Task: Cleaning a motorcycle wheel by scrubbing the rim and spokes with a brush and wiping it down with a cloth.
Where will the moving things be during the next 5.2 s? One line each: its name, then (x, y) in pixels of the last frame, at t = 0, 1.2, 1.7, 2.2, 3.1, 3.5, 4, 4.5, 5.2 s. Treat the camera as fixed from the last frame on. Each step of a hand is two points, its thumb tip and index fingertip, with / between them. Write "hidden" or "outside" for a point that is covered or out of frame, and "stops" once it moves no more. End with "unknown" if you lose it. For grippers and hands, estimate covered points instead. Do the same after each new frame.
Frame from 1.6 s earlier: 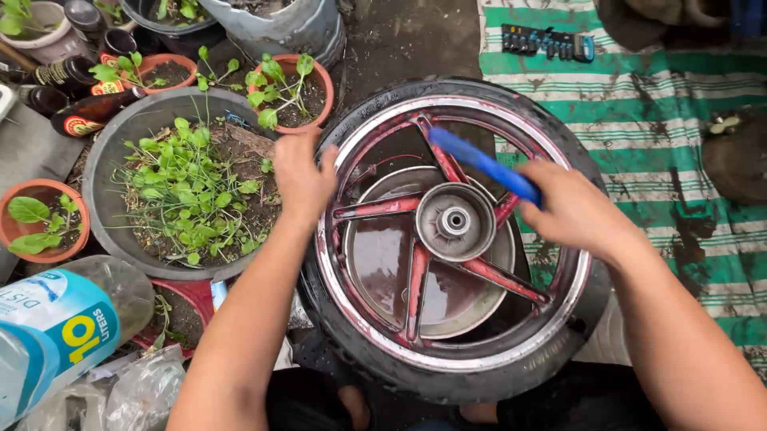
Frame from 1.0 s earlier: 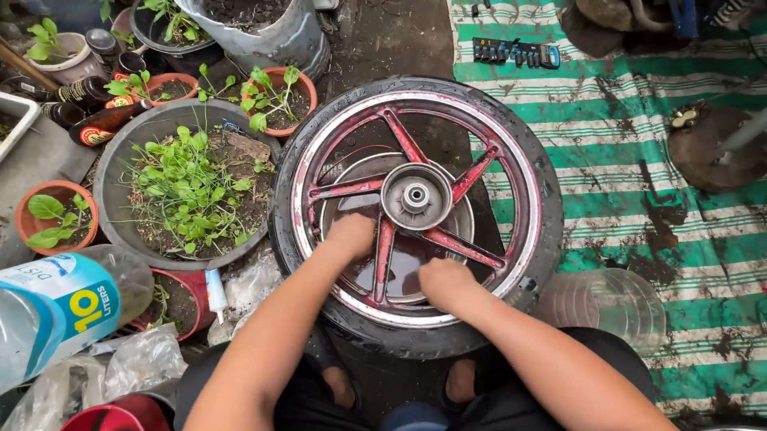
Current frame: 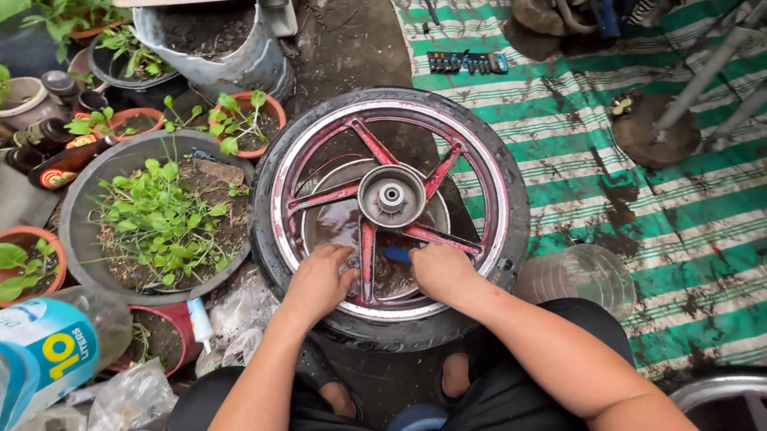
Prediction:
blue-handled scrub brush: (401, 255) hidden hidden hidden (423, 266) (462, 152) (409, 117) (381, 119) (385, 106)
right hand: (424, 261)/(425, 266) (387, 252)/(374, 247) (404, 257)/(389, 262) (401, 274)/(389, 277) (442, 272)/(450, 270) (489, 173)/(491, 160) (424, 122)/(447, 122) (398, 123)/(420, 124) (394, 111)/(419, 108)

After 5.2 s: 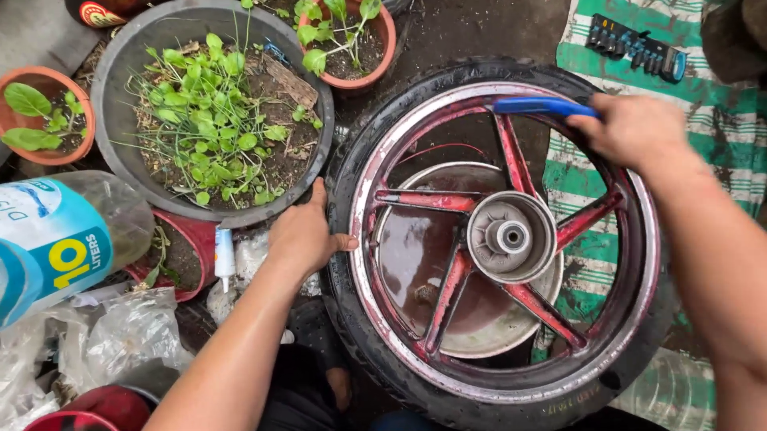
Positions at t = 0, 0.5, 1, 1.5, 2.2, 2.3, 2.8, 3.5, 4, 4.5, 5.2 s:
red-spoked motorcycle wheel: (508, 241) (511, 247) (513, 249) (514, 250) (514, 245) (513, 249) (512, 254) (508, 257) (506, 245) stops
blue-handled scrub brush: (549, 108) (554, 111) (552, 115) (542, 114) (485, 123) (515, 120) (449, 143) (667, 208) (529, 423) (509, 376) outside
left hand: (360, 247)/(320, 182) (365, 246)/(325, 183) (365, 243)/(327, 178) (364, 242)/(327, 175) (367, 247)/(332, 180) (365, 244)/(330, 176) (362, 242)/(327, 173) (359, 238)/(324, 169) (410, 258)/(396, 235) (413, 232)/(408, 236) (436, 257)/(423, 234)
right hand: (561, 122)/(593, 130) (565, 119)/(595, 122) (565, 119)/(598, 126) (552, 115)/(582, 116) (502, 131)/(527, 132) (528, 127)/(555, 133) (468, 140)/(490, 126) (642, 206)/(672, 208) (525, 377)/(525, 355) (482, 327)/(485, 327) (549, 372)/(543, 350)

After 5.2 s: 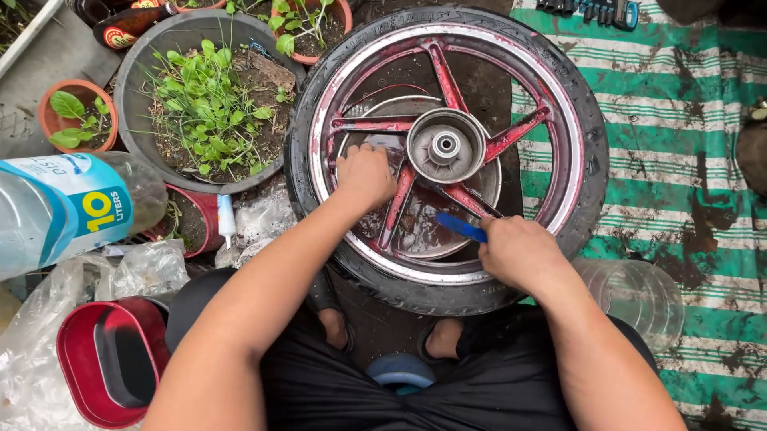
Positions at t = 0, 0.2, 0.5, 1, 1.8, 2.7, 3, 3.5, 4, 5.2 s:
blue-handled scrub brush: (464, 227) (470, 231) (478, 236) (487, 238) (452, 231) stops
dirty brown cloth: hidden hidden hidden hidden hidden (447, 210) (459, 217) (424, 219) (389, 235) (415, 195)
left hand: (390, 175)/(380, 162) (429, 219)/(425, 218) (430, 220)/(425, 210) (438, 221)/(444, 214) (423, 235)/(439, 218) (389, 186)/(402, 160) (424, 231)/(435, 222) (408, 191)/(415, 181) (355, 189)/(349, 174) (362, 211)/(350, 185)
right hand: (487, 247)/(487, 237) (497, 254)/(497, 243) (503, 260)/(506, 251) (512, 259)/(515, 245) (468, 249)/(479, 228) (496, 194)/(479, 193) (487, 201)/(472, 199) (422, 248)/(419, 247) (384, 268)/(388, 258) (416, 225)/(426, 222)

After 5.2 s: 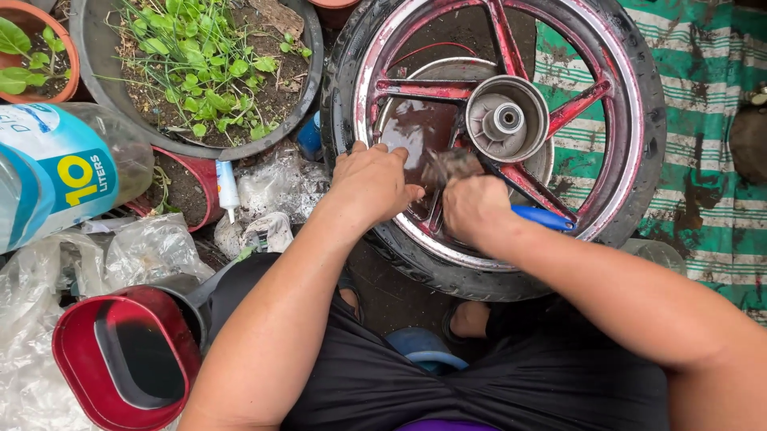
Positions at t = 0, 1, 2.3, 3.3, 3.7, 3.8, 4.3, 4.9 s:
dirty brown cloth: (453, 169) (456, 159) (503, 201) (437, 214) (448, 164) (450, 170) (455, 177) (459, 165)
left hand: (419, 188)/(399, 157) (410, 193)/(390, 159) (481, 185)/(489, 176) (445, 140)/(446, 118) (423, 147)/(421, 125) (420, 147)/(417, 127) (429, 159)/(421, 138) (424, 171)/(413, 150)
right hand: (454, 201)/(461, 198) (457, 186)/(466, 199) (546, 183)/(530, 187) (438, 252)/(441, 234) (461, 195)/(464, 175) (461, 208)/(461, 187) (487, 183)/(475, 157) (479, 196)/(467, 163)

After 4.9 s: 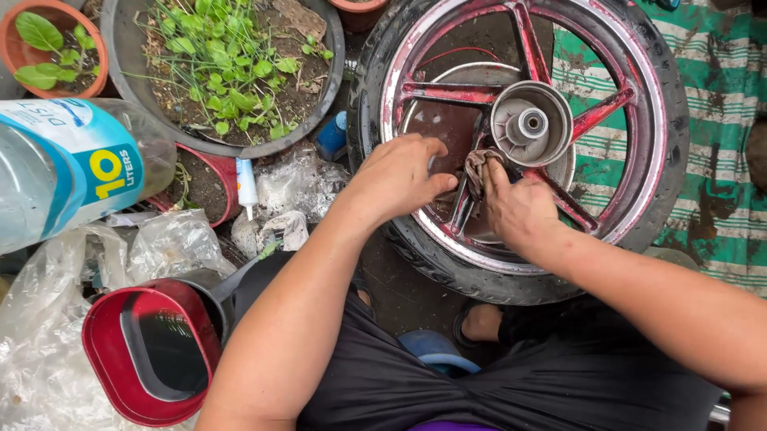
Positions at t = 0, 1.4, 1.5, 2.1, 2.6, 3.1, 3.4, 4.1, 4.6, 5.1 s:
dirty brown cloth: (481, 169) (478, 147) (475, 155) (478, 155) (486, 151) (470, 199) (478, 159) (481, 171) (469, 204) (466, 223)
left hand: (454, 173)/(442, 152) (455, 198)/(444, 170) (452, 200)/(441, 171) (457, 189)/(449, 161) (454, 192)/(446, 164) (456, 192)/(448, 162) (453, 187)/(444, 158) (451, 191)/(441, 161) (449, 185)/(438, 157) (447, 184)/(435, 157)
right hand: (500, 200)/(489, 167) (488, 183)/(477, 169) (483, 201)/(473, 171) (480, 171)/(482, 164) (489, 171)/(494, 174) (477, 224)/(474, 211) (479, 184)/(485, 164) (492, 209)/(481, 173) (477, 226)/(484, 229) (472, 243)/(467, 241)

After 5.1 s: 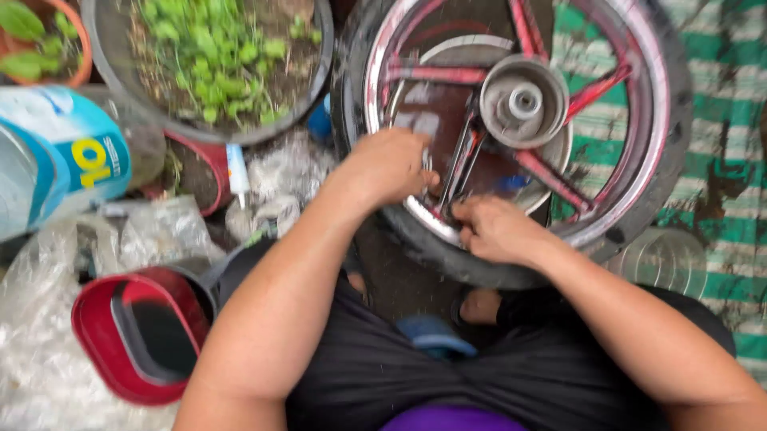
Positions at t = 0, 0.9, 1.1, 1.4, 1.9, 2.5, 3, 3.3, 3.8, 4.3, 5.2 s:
dirty brown cloth: (459, 208) (527, 205) (528, 202) (492, 191) (468, 195) (463, 211) (500, 205) (473, 190) (461, 166) (445, 135) (450, 68)
left hand: (436, 169)/(425, 140) (489, 197)/(497, 180) (513, 182)/(518, 172) (479, 148)/(487, 130) (458, 156)/(459, 133) (452, 136)/(448, 110) (432, 131)/(428, 106) (446, 156)/(444, 141) (437, 174)/(442, 165) (466, 125)/(459, 111) (415, 58)/(413, 26)
right hand: (465, 229)/(460, 227) (564, 186)/(537, 195) (526, 207)/(515, 189) (495, 201)/(495, 210) (451, 237)/(457, 230) (447, 239)/(430, 223) (519, 194)/(506, 191) (479, 198)/(470, 190) (458, 206)/(444, 191) (458, 160)/(474, 116) (465, 44)/(455, 39)

